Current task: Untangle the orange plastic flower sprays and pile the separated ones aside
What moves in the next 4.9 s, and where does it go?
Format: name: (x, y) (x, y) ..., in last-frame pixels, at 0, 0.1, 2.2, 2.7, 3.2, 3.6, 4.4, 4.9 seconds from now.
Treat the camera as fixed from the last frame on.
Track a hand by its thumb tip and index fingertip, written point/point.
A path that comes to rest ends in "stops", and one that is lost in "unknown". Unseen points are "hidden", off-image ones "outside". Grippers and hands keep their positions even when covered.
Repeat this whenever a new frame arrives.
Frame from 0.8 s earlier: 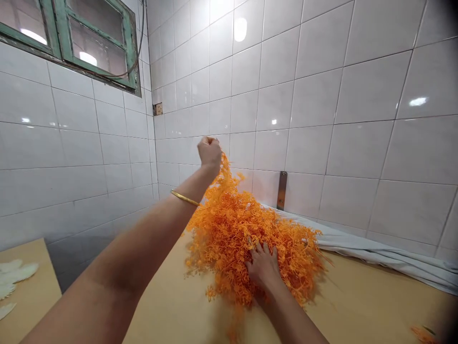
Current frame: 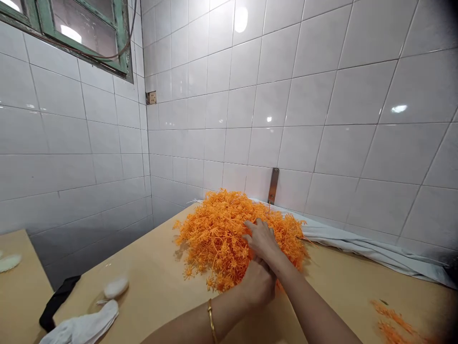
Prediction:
large tangled heap of orange plastic flower sprays: (235, 237) (234, 239) (237, 224) (243, 233) stops
left hand: (278, 275)/(281, 258) (272, 290)/(283, 271) (229, 246)/(222, 235) outside/(289, 329) (260, 325)/(258, 315) outside outside (314, 316)/(317, 326)
right hand: (244, 234)/(244, 224) (250, 223)/(247, 227) unknown

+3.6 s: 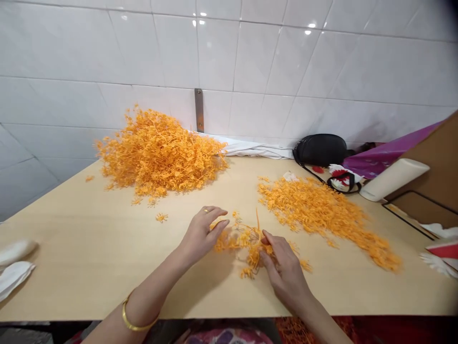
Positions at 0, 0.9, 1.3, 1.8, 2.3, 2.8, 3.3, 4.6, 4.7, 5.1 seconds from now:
small tangled bunch of orange flower sprays: (248, 247) (231, 238) (231, 222) (234, 223) (236, 228) (219, 235) (228, 246) stops
orange plastic flower spray: hidden hidden hidden hidden hidden hidden hidden (260, 188) (252, 192) (238, 199)
left hand: (227, 222)/(230, 214) (227, 203)/(230, 209) (219, 190)/(222, 194) (225, 193)/(223, 191) (224, 194)/(229, 207) (213, 187)/(218, 183) (232, 203)/(238, 204) (236, 208)/(236, 211) stops
right hand: (264, 252)/(260, 232) (245, 244)/(240, 246) (251, 232)/(245, 213) (236, 197)/(237, 206) (235, 199)/(235, 206) (218, 212)/(215, 216) (238, 190)/(236, 185) (258, 185)/(260, 191) (252, 189)/(254, 189) (234, 195)/(237, 202)

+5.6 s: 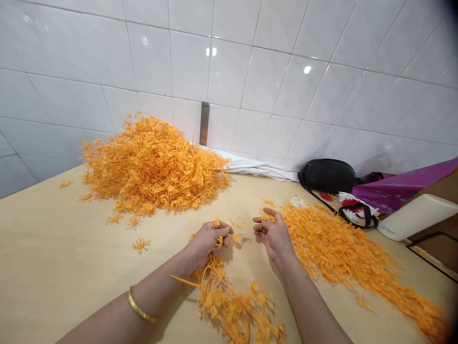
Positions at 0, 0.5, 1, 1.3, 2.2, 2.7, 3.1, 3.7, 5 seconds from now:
small tangled bunch of orange flower sprays: (229, 298) (229, 300) (225, 302) (227, 300) (216, 306) (209, 309) (214, 307) (251, 290) (196, 276)
orange plastic flower spray: (268, 218) (247, 225) (270, 222) (251, 232) (250, 237) (284, 219) hidden hidden hidden
left hand: (234, 230)/(231, 235) (232, 228)/(229, 232) (229, 228)/(227, 233) (228, 224)/(229, 227) (241, 247)/(237, 251) (236, 237)/(235, 244) (231, 226)/(234, 232) (223, 214)/(237, 222) (234, 233)/(228, 239)
right hand: (264, 221)/(267, 213) (240, 224)/(242, 219) (269, 215)/(274, 213) (249, 221)/(245, 221) (246, 220)/(238, 219) (273, 209)/(276, 217) (253, 218)/(249, 210) (265, 215)/(270, 229) (247, 224)/(243, 222)

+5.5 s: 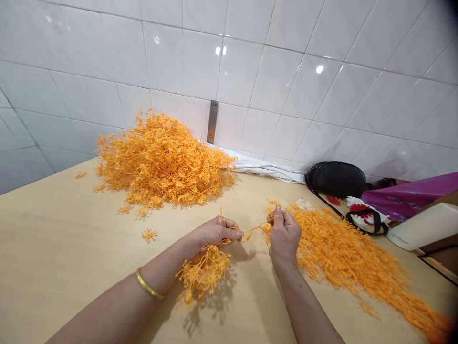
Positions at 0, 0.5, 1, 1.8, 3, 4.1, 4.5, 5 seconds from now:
small tangled bunch of orange flower sprays: (205, 268) (204, 255) (207, 273) (218, 262) (217, 255) (223, 247) (222, 251) (222, 254)
left hand: (243, 239)/(238, 243) (222, 214)/(221, 216) (234, 226)/(232, 231) (231, 226)/(230, 220) (223, 214)/(220, 218) (224, 216)/(225, 216) (225, 215)/(233, 218) (228, 219)/(233, 218)
right hand: (285, 208)/(279, 218) (257, 211)/(253, 211) (266, 210)/(268, 223) (256, 215)/(255, 221) (284, 211)/(285, 219) (242, 220)/(242, 220) (247, 218)/(249, 218) (239, 222)/(238, 224)

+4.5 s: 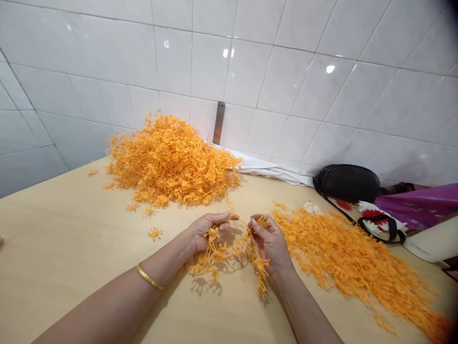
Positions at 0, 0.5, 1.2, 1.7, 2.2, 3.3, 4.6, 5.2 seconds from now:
small tangled bunch of orange flower sprays: (226, 252) (226, 256) (228, 264) (233, 261) (223, 246) (213, 239) (224, 248) (223, 247)
orange plastic flower spray: hidden hidden hidden hidden hidden (260, 228) (311, 228) hidden
left hand: (231, 216)/(238, 219) (233, 221)/(238, 219) (244, 231)/(237, 234) (237, 219)/(232, 222) (225, 210)/(225, 213) (221, 209)/(221, 212) (220, 204)/(218, 213) (227, 206)/(227, 212)
right hand: (253, 220)/(255, 220) (245, 224)/(243, 225) (240, 227)/(239, 228) (280, 214)/(283, 220) (273, 217)/(273, 217) (287, 212)/(285, 218) (329, 212)/(330, 218) (244, 222)/(248, 230)

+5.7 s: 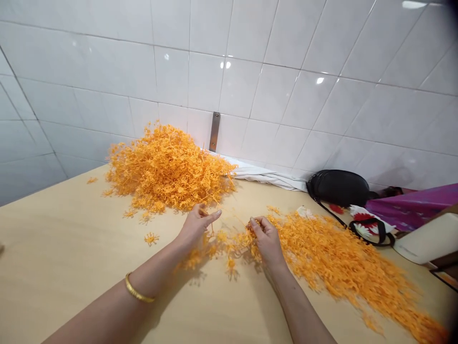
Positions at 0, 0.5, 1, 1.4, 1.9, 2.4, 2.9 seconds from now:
small tangled bunch of orange flower sprays: (223, 248) (200, 260) (207, 244) (206, 238) (202, 234) (201, 233) (192, 226)
orange plastic flower spray: hidden hidden hidden hidden (265, 244) (244, 237) (265, 236)
left hand: (218, 208)/(208, 205) (233, 251)/(229, 259) (226, 247)/(236, 250) (241, 225)/(238, 230) (236, 228)/(232, 230) (241, 226)/(237, 230) (234, 224)/(230, 232)
right hand: (252, 219)/(250, 226) (265, 215)/(261, 223) (240, 226)/(239, 236) (247, 223)/(242, 228) (272, 217)/(272, 219) (243, 223)/(245, 234) (278, 215)/(275, 224)

